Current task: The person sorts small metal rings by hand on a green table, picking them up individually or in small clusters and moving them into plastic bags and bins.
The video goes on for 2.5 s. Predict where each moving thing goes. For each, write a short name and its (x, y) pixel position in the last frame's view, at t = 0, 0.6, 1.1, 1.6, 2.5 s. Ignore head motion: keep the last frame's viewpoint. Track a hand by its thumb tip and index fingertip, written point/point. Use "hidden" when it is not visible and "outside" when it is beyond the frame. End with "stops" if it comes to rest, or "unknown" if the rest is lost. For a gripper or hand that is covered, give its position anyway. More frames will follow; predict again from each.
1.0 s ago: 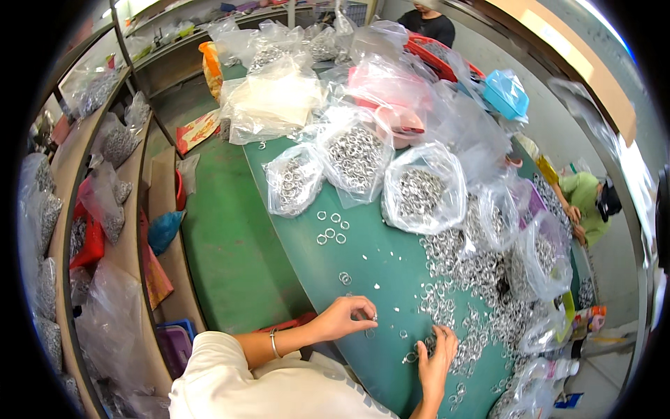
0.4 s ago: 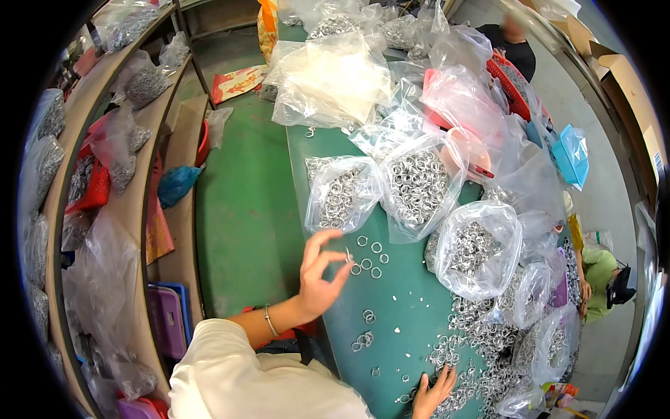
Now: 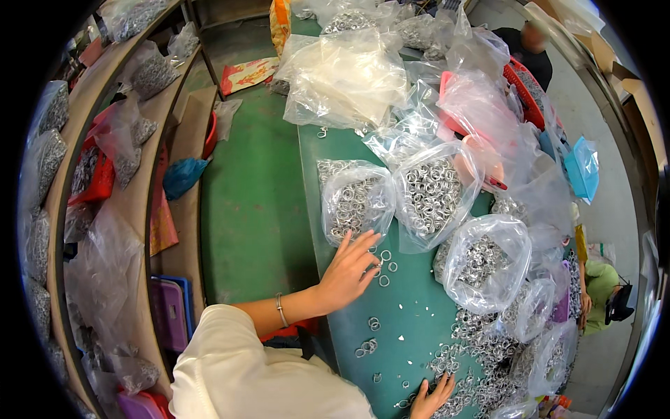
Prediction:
left hand: (375, 271)/(375, 265) (353, 234)/(351, 224) (364, 253)/(366, 246) (364, 257)/(366, 248) (375, 271)/(384, 267)

